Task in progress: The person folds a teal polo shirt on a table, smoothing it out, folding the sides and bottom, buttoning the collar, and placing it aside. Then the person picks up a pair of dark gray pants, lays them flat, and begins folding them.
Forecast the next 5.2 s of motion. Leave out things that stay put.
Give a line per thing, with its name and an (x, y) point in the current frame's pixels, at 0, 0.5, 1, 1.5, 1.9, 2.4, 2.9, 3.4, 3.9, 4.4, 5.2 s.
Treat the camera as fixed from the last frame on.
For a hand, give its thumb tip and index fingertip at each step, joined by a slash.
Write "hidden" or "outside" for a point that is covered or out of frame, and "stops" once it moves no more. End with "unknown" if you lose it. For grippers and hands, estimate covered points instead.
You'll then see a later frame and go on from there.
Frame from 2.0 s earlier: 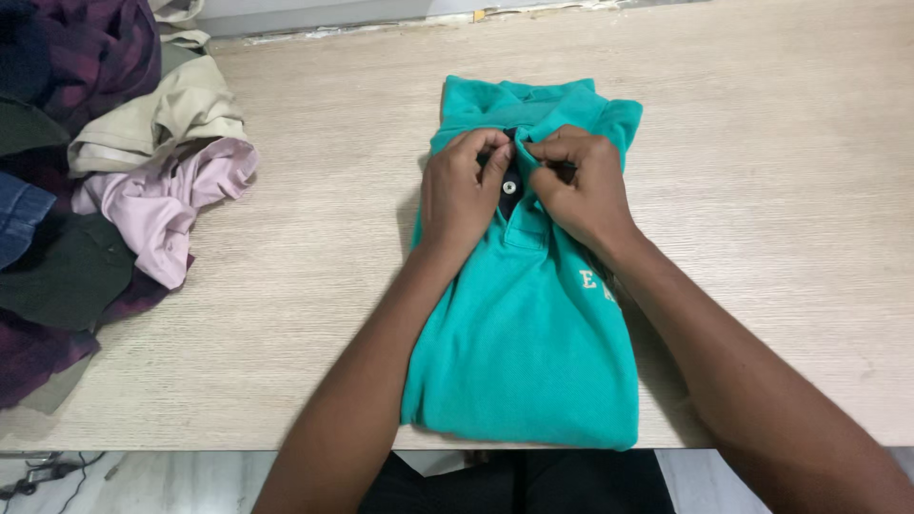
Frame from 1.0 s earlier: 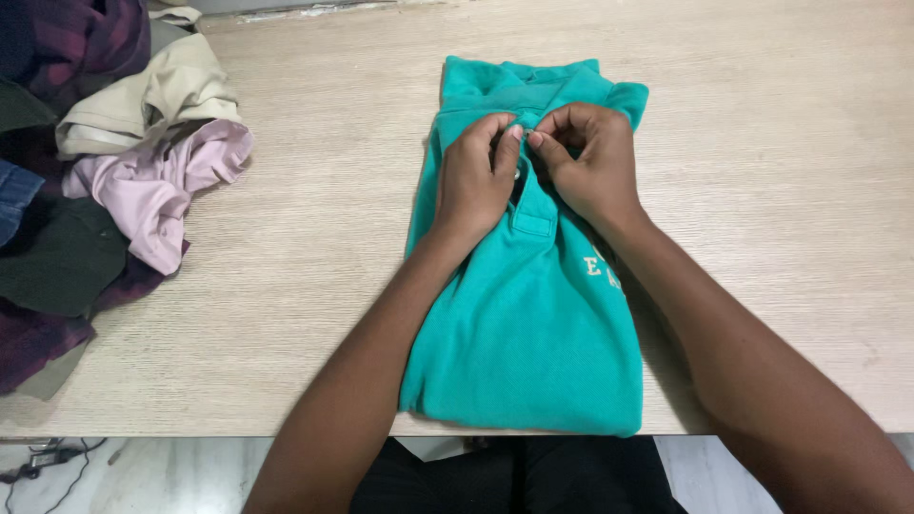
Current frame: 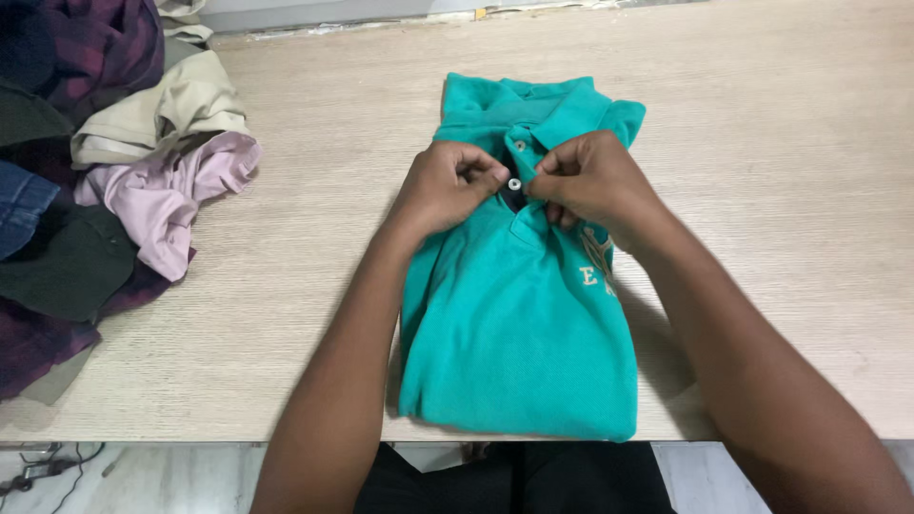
left hand: (506, 175)/(497, 174) (505, 192)/(504, 190) (519, 208)/(509, 198) (522, 193)/(517, 202) (524, 193)/(520, 203) (523, 191)/(520, 201) (534, 186)/(525, 193) (521, 175)/(527, 178) (527, 196)/(515, 185) (520, 197)/(513, 193) (539, 199)/(511, 214)
right hand: (526, 187)/(535, 191) (535, 190)/(536, 183) (539, 186)/(542, 178) (539, 191)/(542, 183) (534, 182)/(536, 177) (539, 198)/(542, 171) (539, 191)/(547, 164) (537, 182)/(549, 148) (539, 179)/(555, 137) (544, 176)/(565, 130) (556, 158)/(557, 128)

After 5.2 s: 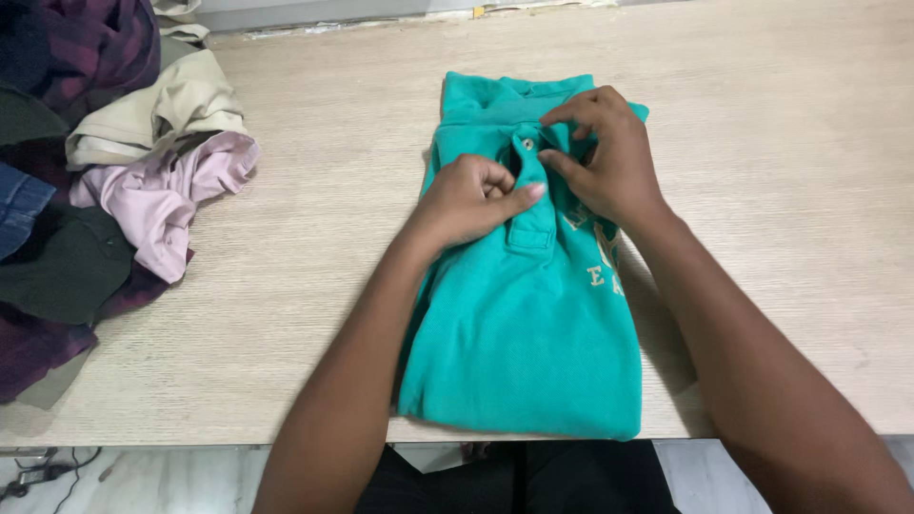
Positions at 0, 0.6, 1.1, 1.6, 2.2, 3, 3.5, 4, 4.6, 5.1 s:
teal polo shirt: (526, 266) (522, 260) (522, 267) (520, 260) (509, 253) (505, 244) (503, 256) (505, 265) (503, 293) (505, 275)
left hand: (535, 196)/(507, 212) (451, 130)/(436, 163) (456, 148)/(436, 150) (430, 74)/(428, 66) (425, 111)/(410, 113) (428, 143)/(400, 137) (423, 209)/(438, 199) (404, 286)/(375, 259) (471, 265)/(450, 209) (479, 270)/(457, 212)
right hand: (551, 155)/(552, 125) (617, 118)/(603, 80) (604, 139)/(616, 126) (624, 93)/(646, 75) (608, 109)/(639, 88) (610, 105)/(647, 69) (558, 266)/(594, 252) (590, 323)/(617, 266) (534, 264)/(557, 217) (483, 280)/(512, 228)

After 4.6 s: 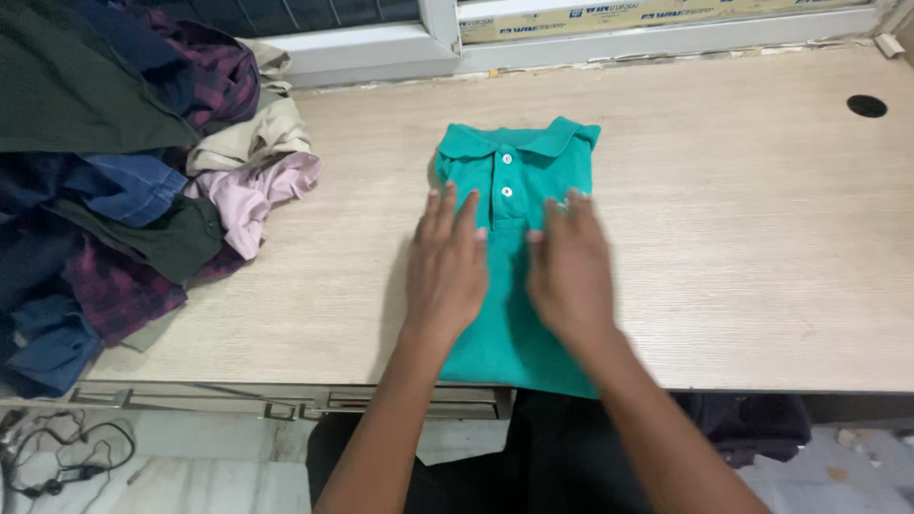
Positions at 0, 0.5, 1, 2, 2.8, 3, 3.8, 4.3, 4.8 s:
teal polo shirt: (510, 257) (512, 251) (518, 256) (548, 296) (528, 277) (531, 276) (528, 274) (526, 279) (533, 284)
left hand: (485, 234)/(471, 192) (492, 247)/(476, 203) (463, 211)/(434, 234) (444, 275)/(467, 244) (447, 258)/(431, 226) (424, 239)/(411, 226) (436, 261)/(437, 275) (507, 255)/(474, 205) (514, 267)/(480, 231)
right hand: (533, 232)/(551, 199) (495, 251)/(519, 216) (561, 222)/(599, 217) (642, 278)/(606, 251) (577, 245)/(619, 203) (592, 228)/(649, 184) (607, 275)/(613, 259) (551, 254)/(584, 192) (555, 278)/(559, 266)

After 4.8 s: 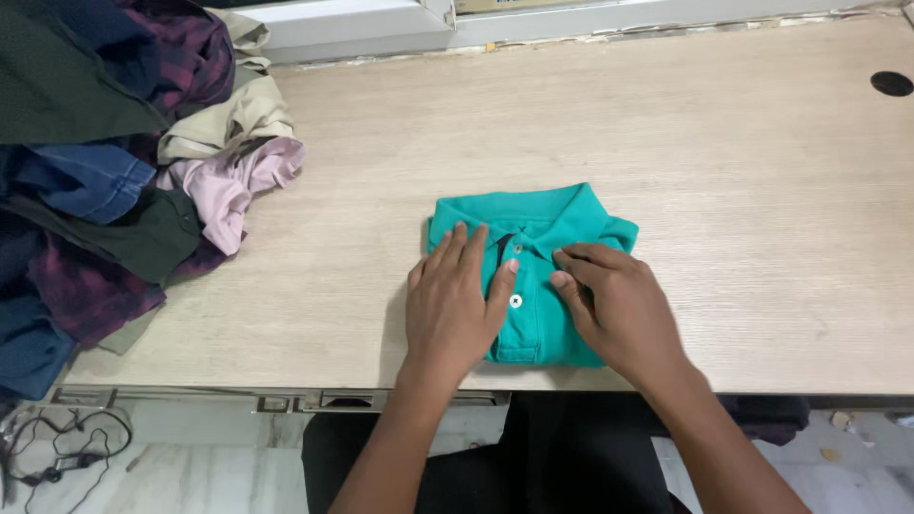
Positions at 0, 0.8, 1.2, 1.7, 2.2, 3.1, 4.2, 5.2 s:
teal polo shirt: (528, 278) (525, 280) (534, 265) (640, 204) (729, 189) outside outside (889, 28)
left hand: (508, 260)/(472, 220) (419, 283)/(389, 255) (453, 275)/(435, 240) (581, 200)/(573, 152) (660, 188)/(653, 135) (649, 202)/(630, 172) (657, 205)/(639, 173) (661, 202)/(640, 170)
right hand: (552, 272)/(557, 258) (575, 273)/(583, 210) (481, 333)/(466, 254) (570, 235)/(595, 152) (642, 214)/(688, 148) (861, 196)/outside (865, 186)/outside (831, 74)/(872, 18)

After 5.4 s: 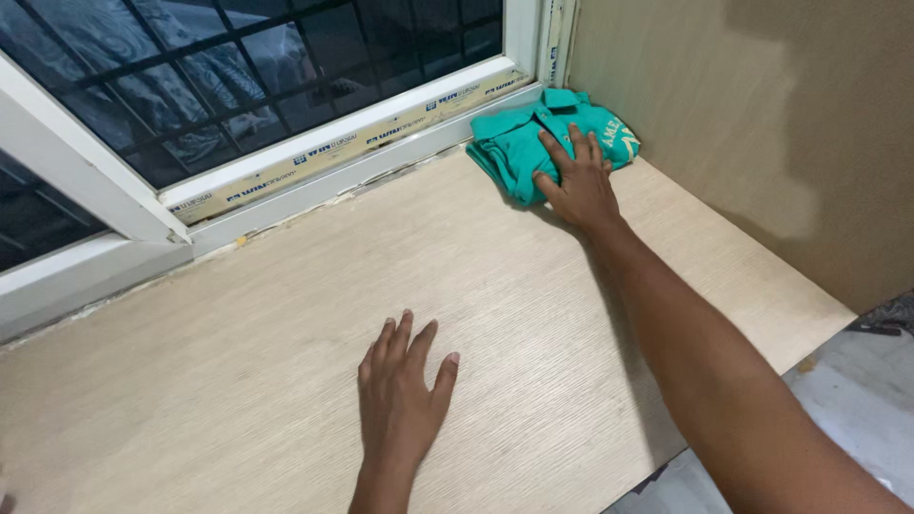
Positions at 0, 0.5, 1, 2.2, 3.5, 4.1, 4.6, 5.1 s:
teal polo shirt: (551, 144) (525, 193) stops
left hand: (453, 355)/(428, 324) (438, 351)/(410, 325) (285, 423)/(248, 407) outside outside outside unknown
right hand: (535, 178)/(541, 133) (494, 242)/(513, 199) (395, 359)/(409, 329) (178, 425)/(202, 434) outside outside outside outside

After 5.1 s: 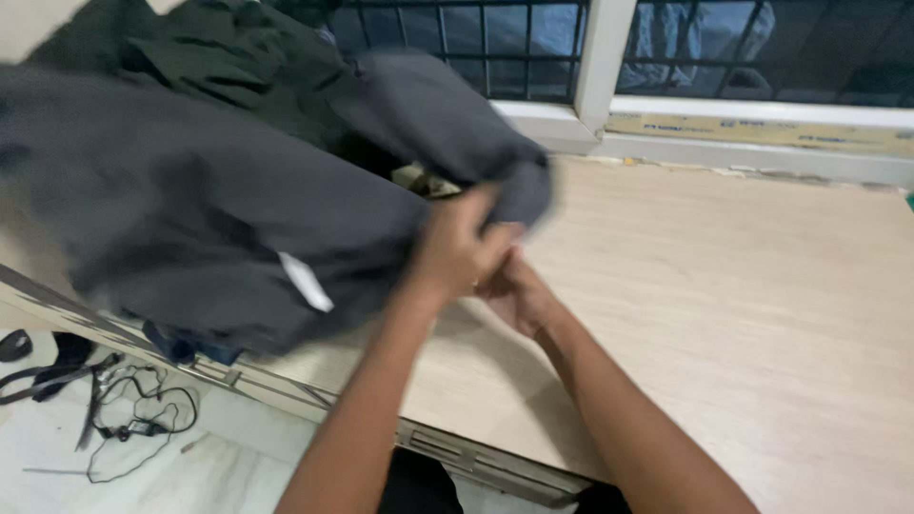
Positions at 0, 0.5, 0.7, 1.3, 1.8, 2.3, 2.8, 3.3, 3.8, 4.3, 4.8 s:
dark gray pants: (286, 207) (581, 342) (580, 344) (601, 346) (683, 272) (682, 287) (678, 294) (679, 297) (679, 305) (670, 299) (664, 308)
light pink garment: (432, 258) (439, 258) (439, 258) (439, 258) (439, 258) (439, 258) (416, 254) (396, 244) (407, 257) (387, 243) (375, 248)
left hand: (493, 220)/(489, 194) (523, 308)/(503, 284) (512, 319)/(489, 299) (496, 346)/(520, 306) (568, 224)/(556, 191) (500, 238)/(497, 239) (457, 244)/(444, 236) (408, 247)/(385, 239) (482, 255)/(464, 238) (434, 256)/(417, 240) (473, 238)/(442, 227)
right hand: (500, 248)/(479, 226) (710, 240)/(713, 228) (730, 261)/(768, 254) (712, 277)/(718, 263) (852, 300)/(883, 275) (663, 289)/(662, 283) (693, 292)/(698, 299) (695, 289)/(721, 273) (687, 300)/(708, 301) (770, 305)/(772, 299) (829, 289)/(876, 271)

